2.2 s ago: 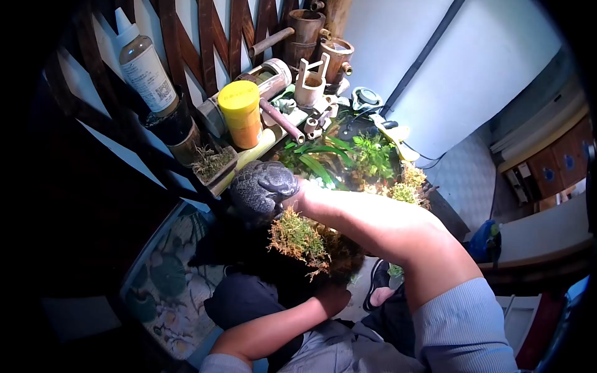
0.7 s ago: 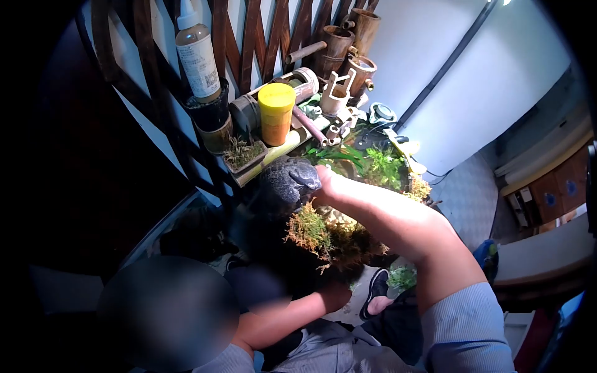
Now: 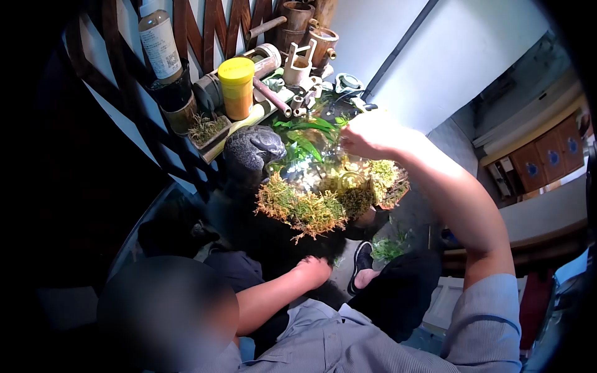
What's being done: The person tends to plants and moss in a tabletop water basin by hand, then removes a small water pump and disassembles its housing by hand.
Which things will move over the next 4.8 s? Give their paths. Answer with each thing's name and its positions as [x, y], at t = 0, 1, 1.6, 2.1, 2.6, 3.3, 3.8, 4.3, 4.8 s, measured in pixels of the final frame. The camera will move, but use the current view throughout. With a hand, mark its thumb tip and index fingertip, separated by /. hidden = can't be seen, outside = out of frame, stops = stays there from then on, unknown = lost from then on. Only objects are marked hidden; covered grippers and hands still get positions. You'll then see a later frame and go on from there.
left hand: [315, 276]/[319, 270] [321, 271]/[320, 269] [331, 276]/[328, 275] [327, 275]/[324, 275] [322, 275]/[319, 275] [321, 274]/[319, 273] [328, 266]/[323, 266] stops
right hand: [345, 147]/[352, 142] [434, 168]/[424, 182] [423, 156]/[414, 169] [420, 158]/[413, 169] [419, 158]/[413, 170] [423, 158]/[416, 171] [385, 149]/[383, 141] [335, 141]/[342, 137] [342, 156]/[347, 152]

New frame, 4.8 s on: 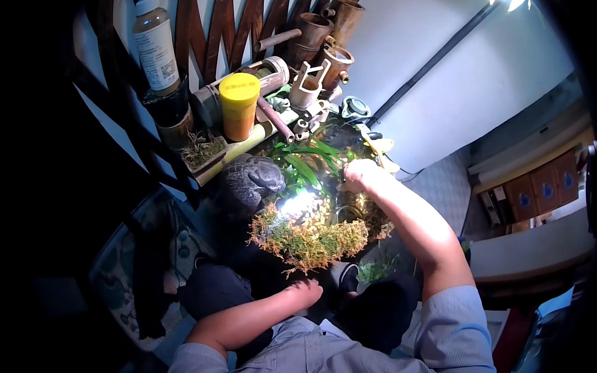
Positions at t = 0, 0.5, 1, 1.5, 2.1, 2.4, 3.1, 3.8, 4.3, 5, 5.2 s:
right hand: [340, 183]/[345, 179] [343, 192]/[347, 191] [340, 199]/[346, 190] [343, 164]/[348, 168] [343, 159]/[345, 161] [343, 160]/[345, 163] [342, 168]/[346, 166] [348, 161]/[351, 161] [332, 168]/[335, 164] stops

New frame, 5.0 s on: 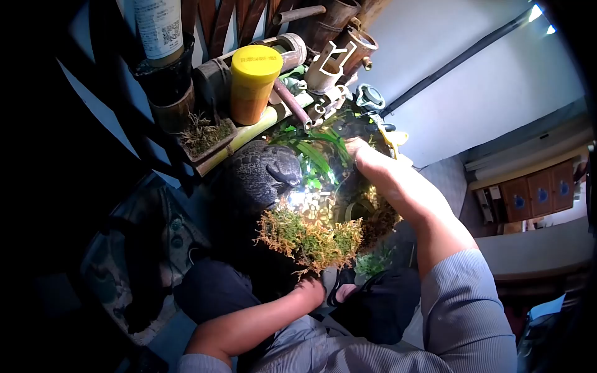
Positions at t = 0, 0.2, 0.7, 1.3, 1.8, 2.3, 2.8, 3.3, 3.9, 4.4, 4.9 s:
small round black water pump with cord: hidden hidden hidden hidden hidden hidden hidden [377, 118] [397, 91] [410, 54] [420, 45]
left hand: [316, 291]/[310, 284] [318, 289]/[310, 285] [315, 292]/[309, 283] [317, 286]/[311, 282] [313, 290]/[310, 286] [314, 285]/[310, 281] [313, 288]/[310, 283] [314, 289]/[312, 286] [314, 292]/[314, 288] [379, 352]/[379, 336] [421, 66]/[411, 24]
right hand: [336, 159]/[338, 152] [336, 157]/[338, 153] [336, 157]/[338, 154] [347, 152]/[351, 149] [361, 132]/[364, 128] [360, 121]/[362, 119] [367, 114]/[372, 115] [387, 105]/[389, 102] [407, 70]/[410, 81] [432, 47]/[422, 54] [447, 46]/[433, 53]

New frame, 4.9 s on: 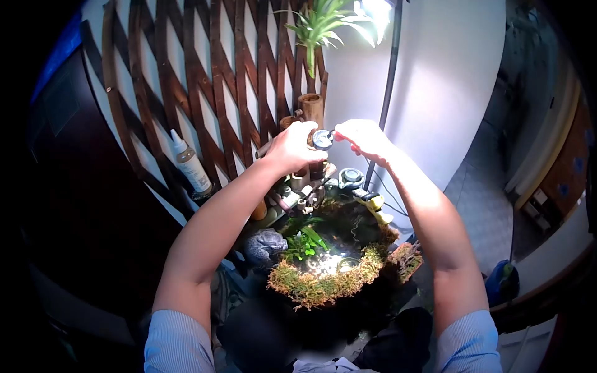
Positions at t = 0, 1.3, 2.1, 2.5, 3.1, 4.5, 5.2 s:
small round black water pump with cord: [322, 140] [337, 135] [334, 135] [332, 134] [322, 135] [318, 138] hidden
left hand: [324, 155]/[314, 128] [321, 145]/[317, 145] [324, 146]/[319, 141] [316, 144]/[316, 136] [319, 144]/[316, 135] [318, 150]/[317, 137] [318, 149]/[317, 138]
right hand: [338, 128]/[338, 136] [341, 134]/[341, 138] [339, 133]/[338, 139] [336, 134]/[335, 135] [326, 132]/[324, 126] [321, 127]/[322, 129] [315, 132]/[327, 138]

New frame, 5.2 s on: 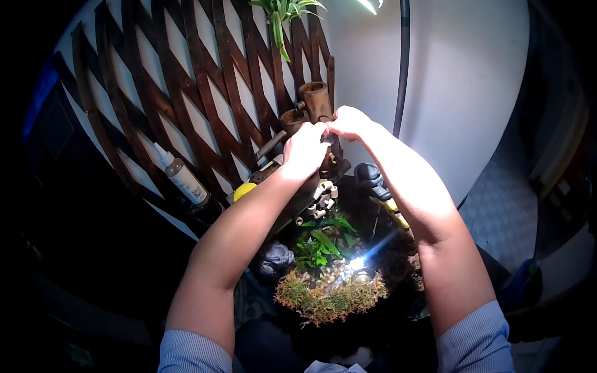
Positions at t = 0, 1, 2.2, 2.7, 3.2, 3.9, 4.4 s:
left hand: [325, 146]/[323, 133] [328, 156]/[324, 145] [373, 209]/[374, 201] [369, 207]/[372, 199] [367, 207]/[368, 197] [364, 205]/[366, 203] [351, 206]/[352, 206]
right hand: [321, 126]/[336, 131] [345, 133]/[341, 127] [447, 223]/[442, 220] [449, 230]/[444, 226] [444, 233]/[440, 230] stops

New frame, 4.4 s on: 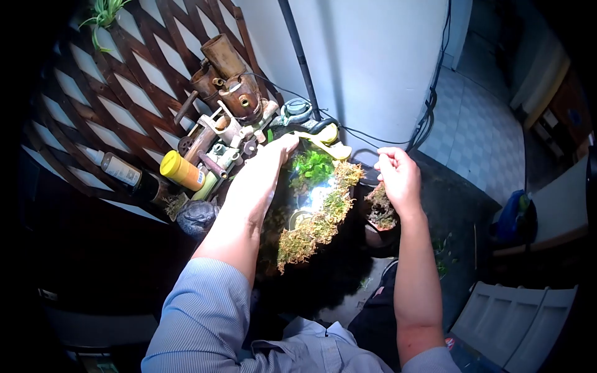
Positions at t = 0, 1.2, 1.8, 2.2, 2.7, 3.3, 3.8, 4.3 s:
left hand: [291, 148]/[294, 148] [290, 147]/[294, 145] [277, 139]/[282, 134] [290, 136]/[294, 130] [304, 144]/[310, 140] [310, 147]/[312, 142] [308, 145]/[308, 141] [311, 142]/[307, 139]
right hand: [383, 157]/[379, 153] [380, 154]/[381, 151] [381, 157]/[378, 159] [371, 169]/[377, 169] [375, 159]/[376, 161] [384, 159]/[384, 158] [382, 161]/[381, 158] [377, 163]/[377, 158]

